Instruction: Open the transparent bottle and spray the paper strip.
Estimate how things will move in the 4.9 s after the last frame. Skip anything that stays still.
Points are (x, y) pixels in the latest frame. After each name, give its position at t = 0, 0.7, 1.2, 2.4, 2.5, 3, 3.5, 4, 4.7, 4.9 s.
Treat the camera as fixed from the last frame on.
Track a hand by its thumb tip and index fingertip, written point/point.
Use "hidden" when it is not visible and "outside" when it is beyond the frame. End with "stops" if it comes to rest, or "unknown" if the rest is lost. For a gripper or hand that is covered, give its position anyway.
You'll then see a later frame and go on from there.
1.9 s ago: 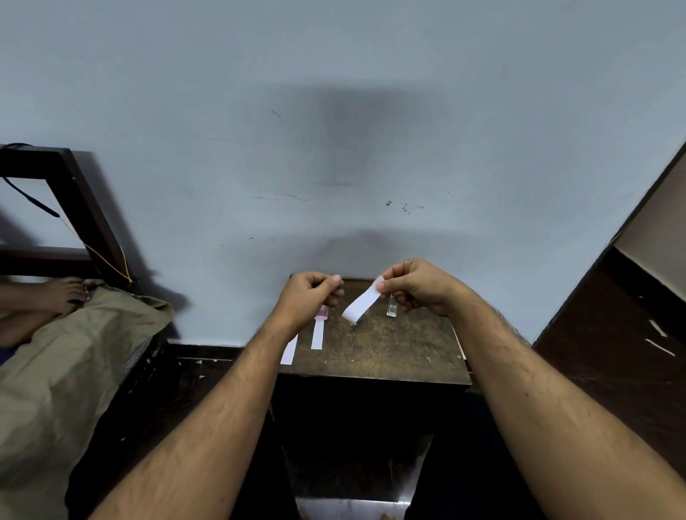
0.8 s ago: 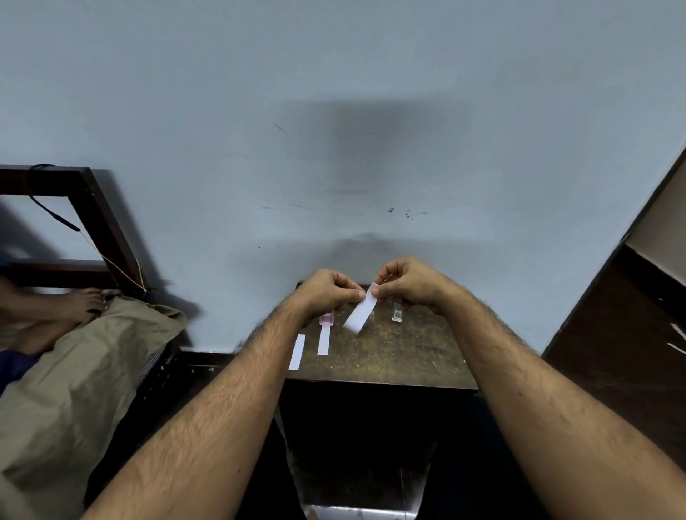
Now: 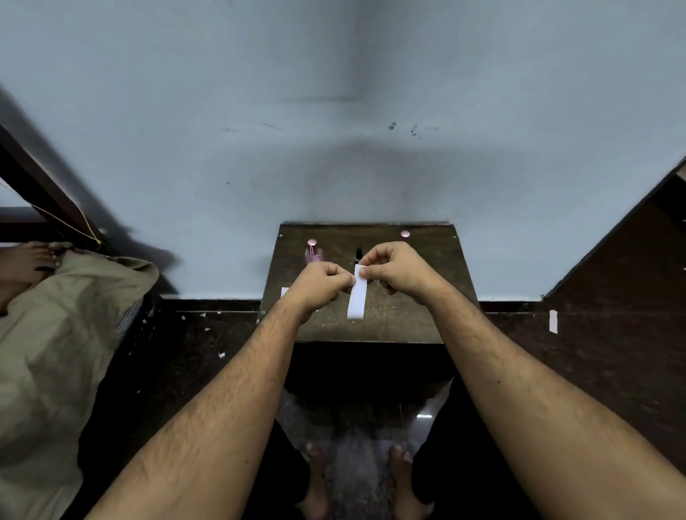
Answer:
left hand: (351, 280)/(353, 286) (349, 281)/(348, 286) (351, 278)/(347, 284) (349, 275)/(347, 271) (350, 274)/(347, 269) (350, 273)/(346, 268) (350, 275)/(347, 270) (349, 274)/(347, 269) (351, 282)/(346, 285) (350, 287)/(346, 293)
right hand: (362, 274)/(362, 272) (355, 257)/(366, 243) (360, 250)/(363, 247) (355, 263)/(356, 260) (355, 263)/(356, 261) (353, 264)/(354, 260) (355, 267)/(356, 260) (351, 266)/(353, 250) (358, 275)/(366, 266) (356, 283)/(367, 273)

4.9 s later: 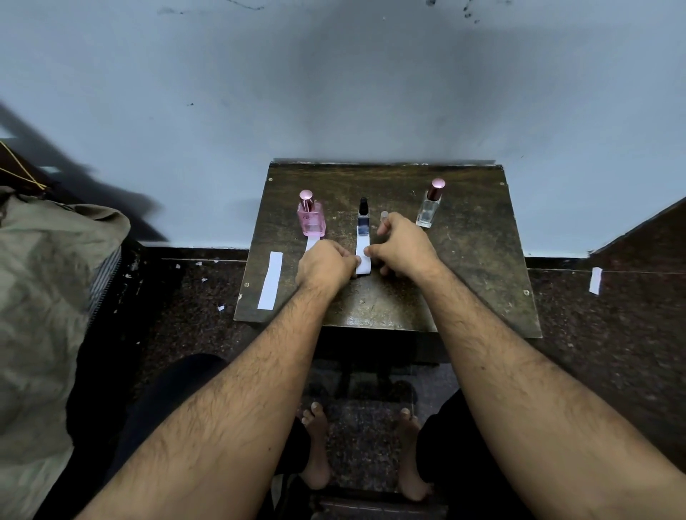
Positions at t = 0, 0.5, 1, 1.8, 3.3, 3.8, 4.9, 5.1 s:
small clear cap: (384, 215) (384, 215) (385, 218) (366, 199) stops
left hand: (357, 255)/(352, 263) (351, 248)/(348, 257) (357, 228)/(354, 222) (361, 219)/(357, 203) (359, 225)/(353, 206) (282, 261)/(281, 257) (255, 300)/(255, 292) (256, 296)/(257, 292)
right hand: (366, 249)/(381, 237) (370, 257)/(381, 245) (386, 217)/(384, 210) (369, 194)/(366, 194) (387, 207)/(381, 191) (344, 245)/(343, 245) (267, 288)/(269, 288) (266, 283)/(265, 285)

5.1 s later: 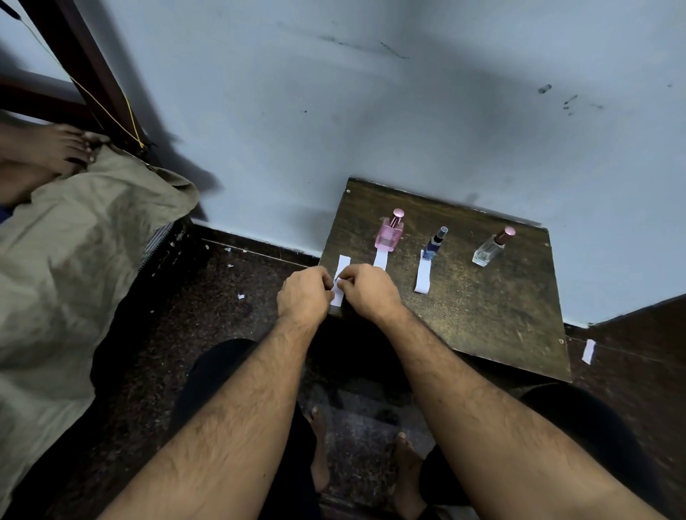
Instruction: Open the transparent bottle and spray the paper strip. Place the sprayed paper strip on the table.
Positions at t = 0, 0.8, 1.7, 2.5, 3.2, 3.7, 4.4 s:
white paper strip: (340, 280) (349, 262) (354, 226) (378, 260) (445, 254) (458, 280) (463, 280)
left hand: (331, 290)/(332, 286) (333, 285)/(338, 275) (332, 284)/(337, 267) (370, 246)/(374, 257) (428, 232)/(438, 232) (462, 255)/(458, 257) (464, 261)/(460, 265)
right hand: (342, 280)/(337, 282) (361, 274)/(353, 261) (369, 215)/(360, 211) (401, 275)/(393, 262) (488, 295)/(480, 290) (520, 282)/(524, 274) (485, 254)/(501, 238)

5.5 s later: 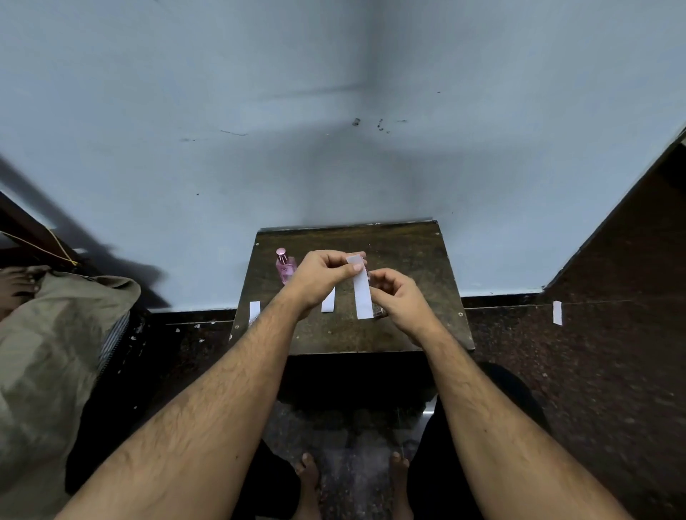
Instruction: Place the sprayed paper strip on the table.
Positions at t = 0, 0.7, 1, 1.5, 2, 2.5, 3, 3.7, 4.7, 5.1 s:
white paper strip: (361, 287) (368, 279) (370, 288) (371, 289) (371, 284) (341, 263) (314, 230) (272, 154) (257, 108) (263, 118)
transparent perfume bottle: (378, 298) (412, 268) (408, 261) (402, 262) (402, 264) (388, 274) (379, 254) (355, 169) (334, 145) (341, 154)
left hand: (359, 269)/(364, 267) (368, 266)/(371, 261) (377, 267)/(379, 265) (376, 268)/(377, 265) (372, 264)/(372, 265) (329, 241)/(331, 247) (296, 204)/(295, 208) (234, 117)/(236, 121) (211, 49)/(210, 57) (223, 67)/(225, 72)
right hand: (365, 290)/(365, 282) (407, 264)/(415, 258) (404, 255)/(412, 250) (397, 257)/(404, 252) (397, 259)/(405, 254) (393, 258)/(376, 242) (362, 224)/(359, 187) (327, 164)/(320, 90) (306, 151)/(300, 60) (319, 157)/(314, 83)

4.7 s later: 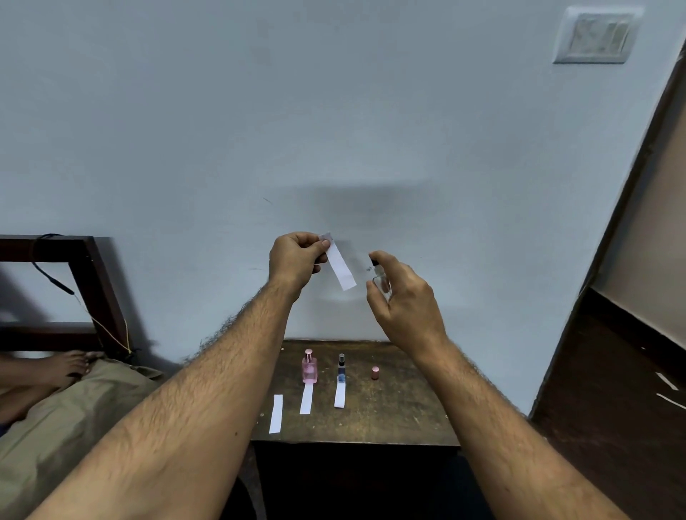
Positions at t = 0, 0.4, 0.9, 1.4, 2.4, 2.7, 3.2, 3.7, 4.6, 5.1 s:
white paper strip: (340, 263) (340, 266) (341, 268) (341, 264) (348, 282) (349, 281) (347, 282) (346, 285) (344, 285) (342, 280)
transparent perfume bottle: (382, 281) (384, 284) (382, 282) (383, 282) (379, 294) (378, 296) (390, 302) (400, 308) (389, 283) (377, 287)
left hand: (326, 240)/(325, 243) (328, 246)/(326, 247) (329, 247)/(328, 248) (332, 249)/(330, 250) (334, 264)/(332, 265) (333, 265)/(332, 265) (332, 267)/(330, 267) (331, 268)/(330, 270) (329, 267)/(326, 269) (326, 262)/(325, 263)
right hand: (370, 282)/(371, 253) (375, 285)/(375, 260) (372, 284)/(372, 255) (372, 283)/(375, 249) (369, 291)/(366, 267) (370, 294)/(366, 270) (376, 289)/(375, 261) (393, 282)/(374, 264) (376, 280)/(380, 252) (370, 288)/(367, 260)

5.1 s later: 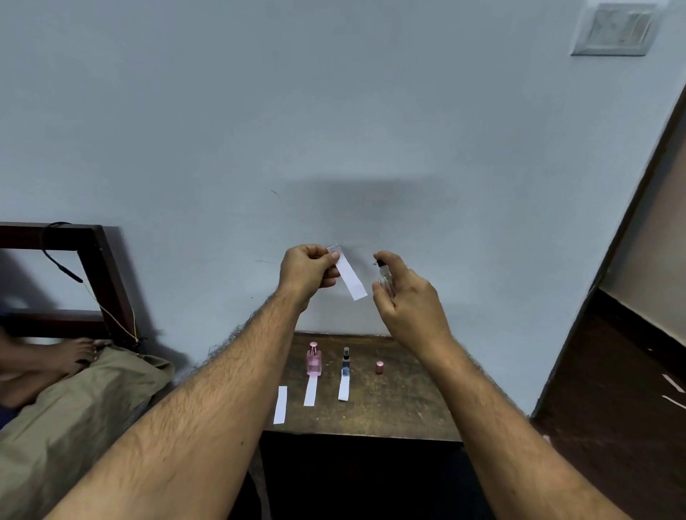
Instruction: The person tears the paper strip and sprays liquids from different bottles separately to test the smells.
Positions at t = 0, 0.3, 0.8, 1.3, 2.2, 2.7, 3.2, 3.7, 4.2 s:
white paper strip: (349, 273) (350, 274) (351, 275) (348, 281) (341, 367) (348, 389) (352, 390) (352, 386) (348, 369)
transparent perfume bottle: (386, 281) (380, 283) (379, 286) (380, 290) (405, 352) (395, 363) (386, 361) (382, 361) hidden
left hand: (334, 255)/(332, 255) (335, 254)/(334, 255) (336, 256)/(334, 257) (335, 262)/(332, 263) (335, 352)/(335, 354) (342, 374)/(342, 375) (345, 375)/(345, 378) (347, 371)/(345, 372) (351, 353)/(345, 351)
right hand: (378, 282)/(376, 253) (374, 284)/(369, 257) (375, 286)/(370, 256) (376, 292)/(374, 265) (394, 350)/(405, 341) (387, 367)/(395, 356) (379, 366)/(387, 350) (383, 350)/(396, 347) (354, 351)/(355, 354)

